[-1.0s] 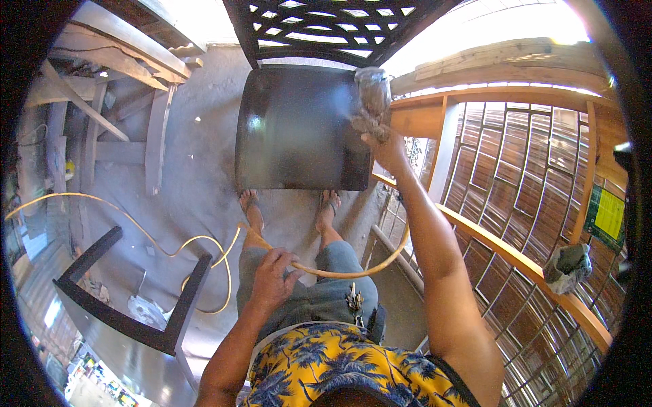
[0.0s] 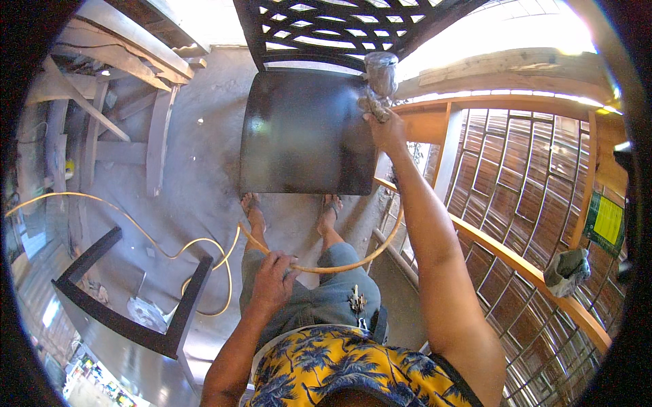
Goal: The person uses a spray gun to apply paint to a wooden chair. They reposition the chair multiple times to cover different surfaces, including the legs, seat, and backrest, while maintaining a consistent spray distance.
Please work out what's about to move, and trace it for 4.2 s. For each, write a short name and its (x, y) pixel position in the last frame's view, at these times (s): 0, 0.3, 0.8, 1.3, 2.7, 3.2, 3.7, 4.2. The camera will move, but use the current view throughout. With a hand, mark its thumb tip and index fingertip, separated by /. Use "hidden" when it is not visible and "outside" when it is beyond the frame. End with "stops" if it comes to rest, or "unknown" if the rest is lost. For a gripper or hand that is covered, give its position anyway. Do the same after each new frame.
metal spray gun with paint cup: (380, 91) (381, 109) (359, 173) (373, 89) (366, 78) (351, 162) (350, 106) (353, 109)
left hand: (297, 273)/(292, 260) (299, 276)/(294, 265) (310, 295)/(308, 284) (292, 272)/(288, 260) (294, 276)/(291, 259) (303, 294)/(301, 279) (294, 282)/(291, 268) (297, 282)/(291, 269)
right hand: (365, 116)/(374, 112) (368, 137)/(374, 127) (359, 203)/(367, 191) (356, 116)/(368, 110) (352, 108)/(365, 104) (350, 195)/(359, 184) (342, 136)/(353, 128) (344, 140)/(355, 132)

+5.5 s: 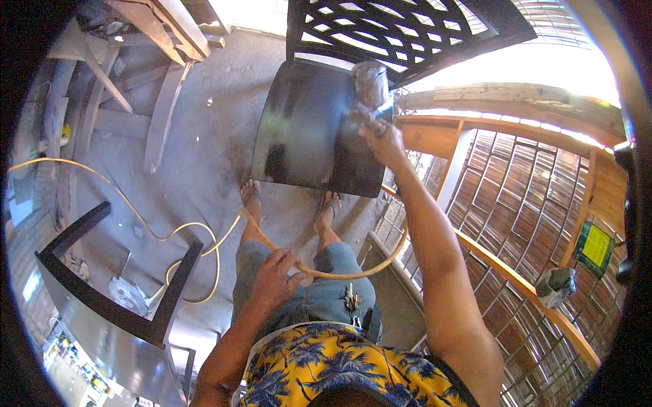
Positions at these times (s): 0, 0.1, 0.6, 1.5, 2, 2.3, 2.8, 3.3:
metal spray gun with paint cup: (371, 102) (359, 120) (355, 148) (347, 139) (353, 119) (373, 78) (354, 142) (341, 121)
left hand: (302, 276)/(299, 259) (303, 280)/(302, 262) (305, 289)/(305, 273) (302, 285)/(299, 272) (299, 283)/(297, 269) (293, 275)/(289, 262) (300, 285)/(300, 273) (296, 284)/(294, 270)
right hand: (359, 131)/(368, 125) (353, 151)/(361, 145) (350, 178)/(357, 170) (344, 172)/(354, 162) (346, 150)/(356, 142) (354, 107)/(369, 102) (349, 176)/(357, 167) (337, 154)/(346, 144)

